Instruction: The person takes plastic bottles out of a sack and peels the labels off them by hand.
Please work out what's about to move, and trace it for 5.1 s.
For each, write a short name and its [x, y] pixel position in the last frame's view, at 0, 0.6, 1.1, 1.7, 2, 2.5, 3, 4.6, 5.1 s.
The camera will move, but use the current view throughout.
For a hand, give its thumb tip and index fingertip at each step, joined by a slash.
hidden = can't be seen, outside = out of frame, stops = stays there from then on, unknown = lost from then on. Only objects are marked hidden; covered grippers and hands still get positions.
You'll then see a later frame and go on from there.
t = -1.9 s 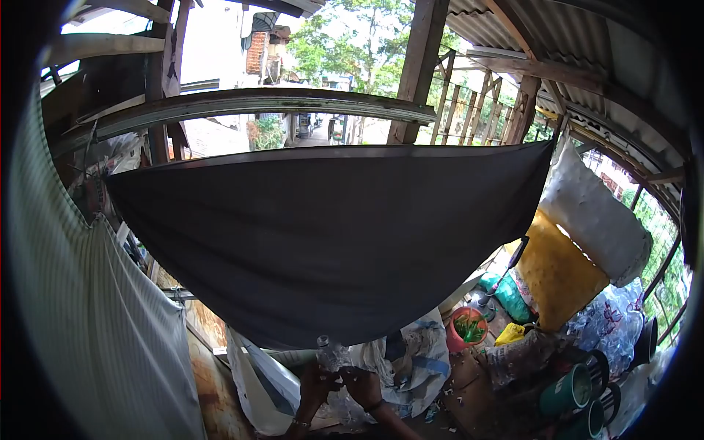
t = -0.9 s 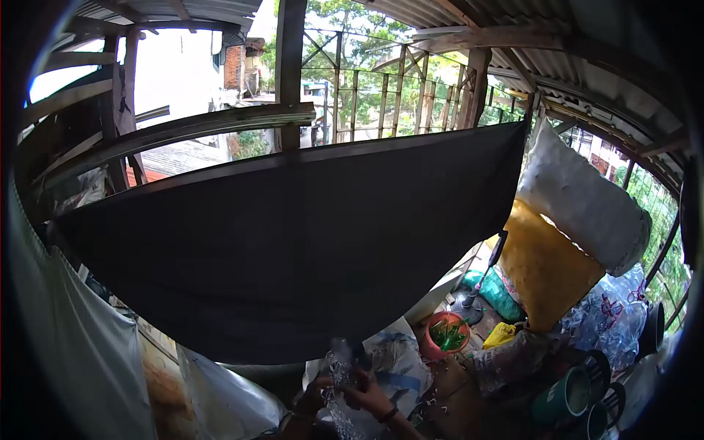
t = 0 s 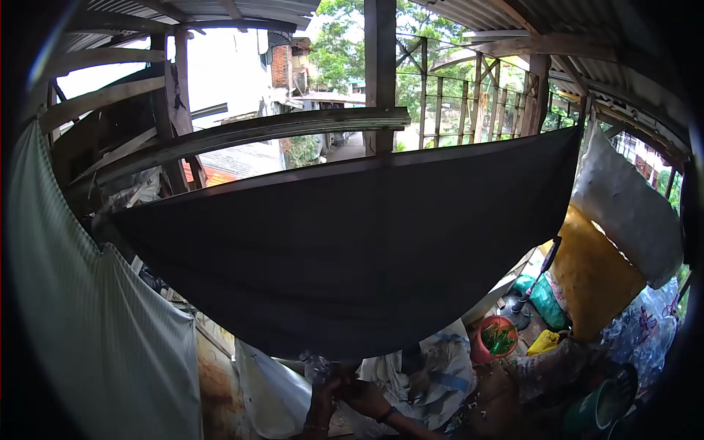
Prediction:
clear plastic bottle: [327, 379] [291, 379] [270, 372] [270, 369] [286, 371] [345, 366] [380, 362] [277, 384] [257, 377]
left hand: [336, 380]/[341, 373] [291, 379]/[297, 367] [287, 386]/[287, 380] [280, 375]/[283, 372] [297, 377]/[305, 370] [364, 394]/[361, 376] [410, 388]/[408, 378] [292, 386]/[302, 390] [272, 390]/[277, 389]
right hand: [337, 394]/[343, 381] [306, 422]/[306, 401] [273, 408]/[283, 399] [286, 415]/[296, 405] [301, 413]/[319, 401] [348, 418]/[360, 394] [395, 409]/[405, 392] [318, 410]/[310, 409] [304, 401]/[298, 394]

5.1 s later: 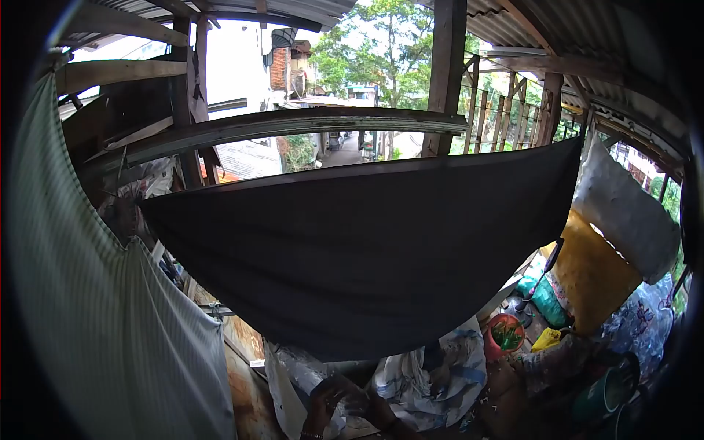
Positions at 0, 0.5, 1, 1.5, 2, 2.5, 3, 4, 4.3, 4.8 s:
clear plastic bottle: [312, 381] [326, 385] [336, 374] [400, 353] [475, 351] [468, 355] [377, 370] [335, 401] [352, 393] [418, 375]
left hand: [338, 392]/[343, 390] [348, 392]/[350, 389] [349, 380]/[348, 372] [417, 361]/[416, 355] [478, 360]/[475, 351] [479, 362]/[477, 355] [392, 380]/[398, 368] [343, 408]/[347, 409] [362, 415]/[367, 399] [412, 383]/[417, 376]
right hand: [360, 400]/[351, 394] [363, 398]/[356, 396] [378, 396]/[379, 395] [442, 380]/[432, 384] [495, 371]/[486, 377] [480, 375]/[476, 378] [411, 400]/[398, 398] [353, 428]/[338, 425] [362, 425]/[342, 423] [426, 403]/[410, 404]

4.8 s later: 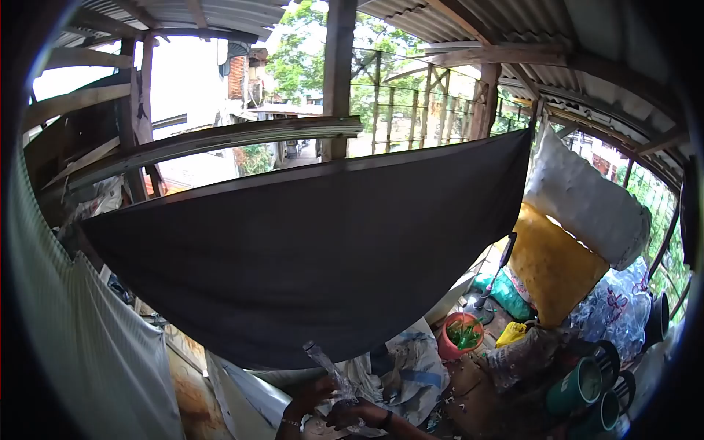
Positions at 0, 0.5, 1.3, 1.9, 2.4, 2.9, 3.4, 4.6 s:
clear plastic bottle: [337, 382] [377, 376] [365, 389] [306, 391] [269, 394] [256, 388] [239, 392] [316, 371]
left hand: [332, 389]/[340, 383] [376, 374]/[375, 369] [363, 365]/[362, 361] [311, 380]/[310, 377] [269, 380]/[272, 383] [244, 377]/[253, 377] [229, 372]/[237, 384] [284, 346]/[315, 358]
right hand: [343, 411]/[330, 411] [382, 409]/[392, 384] [375, 417]/[375, 386] [309, 418]/[313, 395] [278, 418]/[278, 404] [280, 422]/[274, 415] [249, 427]/[259, 408] [337, 398]/[345, 386]

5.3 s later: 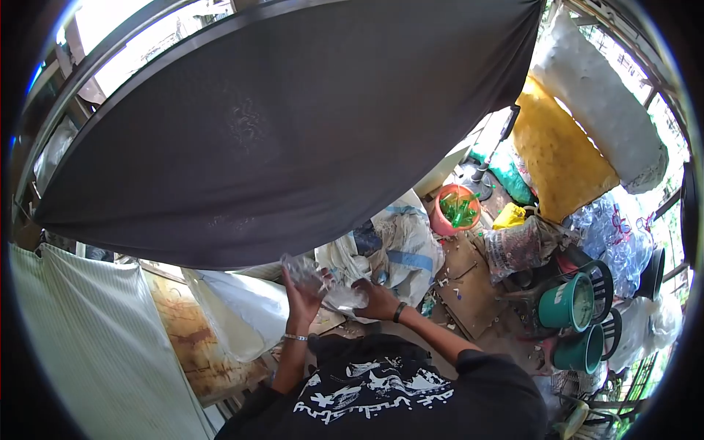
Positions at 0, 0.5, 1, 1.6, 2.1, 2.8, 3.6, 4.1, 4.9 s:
clear plastic bottle: [324, 284] [354, 299] [342, 290] [356, 296] [369, 291] hidden hidden hidden hidden
left hand: [288, 268]/[317, 269] [328, 272]/[339, 285] [294, 264]/[323, 267] [336, 272]/[344, 285] [358, 269]/[361, 275] [298, 319]/[305, 322] [254, 319]/[256, 317] [261, 290]/[259, 293] [224, 323]/[226, 325]
right hand: [357, 315]/[356, 291] [373, 309]/[372, 295] [372, 307]/[369, 288] [374, 303]/[368, 282] [381, 279]/[383, 289] [322, 285]/[321, 288] [246, 323]/[257, 317] [246, 317]/[248, 309] [235, 326]/[238, 332]

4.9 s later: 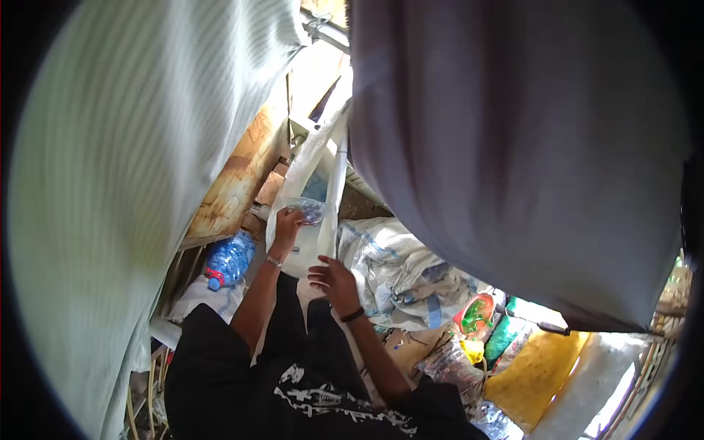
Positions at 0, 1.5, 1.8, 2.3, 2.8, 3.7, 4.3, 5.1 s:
crumpled clear bottle with blue neck ring: [304, 211] [439, 353] [426, 349] [423, 296] [443, 307] [466, 309] [455, 328] [448, 264]
left hand: [302, 216]/[301, 221] [475, 352]/[493, 318] [459, 353]/[486, 313] [454, 303]/[474, 280] [475, 313]/[480, 304] [512, 304]/[527, 289] [493, 321]/[506, 295] [450, 311]/[463, 281]
right hand: [332, 262]/[319, 260] [440, 349]/[423, 354] [437, 335]/[417, 344] [408, 294]/[405, 298] [430, 305]/[441, 287] [432, 330]/[430, 309] [438, 342]/[445, 319] [416, 313]/[407, 301]

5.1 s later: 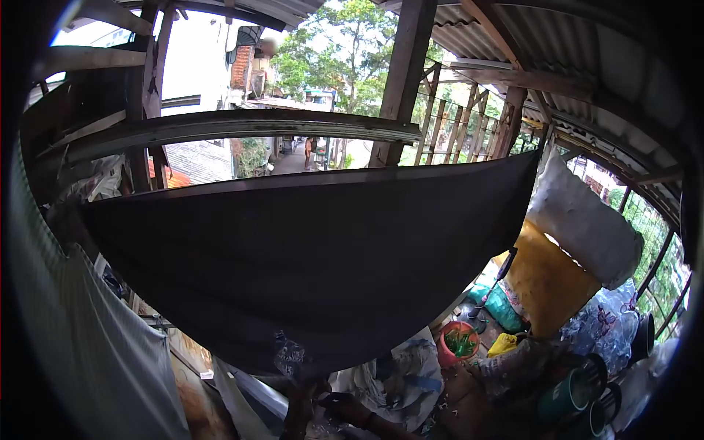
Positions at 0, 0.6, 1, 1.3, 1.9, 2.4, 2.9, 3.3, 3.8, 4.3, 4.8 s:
crumpled clear bottle with blue neck ring: [299, 372] [287, 363] [302, 361] [340, 356] [459, 362] [404, 371] [396, 379] [389, 386] [352, 406] [340, 406] [325, 404]
left hand: [316, 387]/[314, 370] [301, 393]/[306, 376] [324, 394]/[333, 383] [358, 389]/[363, 389] [454, 402]/[447, 359] [415, 373]/[401, 361] [409, 371]/[403, 364] [396, 386]/[385, 355] [335, 409]/[348, 397] [332, 419]/[339, 417] [313, 422]/[328, 414]
right hand: [323, 404]/[319, 403] [315, 403]/[304, 401] [327, 404]/[320, 406] [358, 401]/[354, 410] [441, 389]/[444, 374] [424, 393]/[418, 381] [409, 396]/[402, 390] [403, 403]/[394, 405] [364, 422]/[362, 417] [351, 404]/[351, 396] [330, 401]/[328, 387]

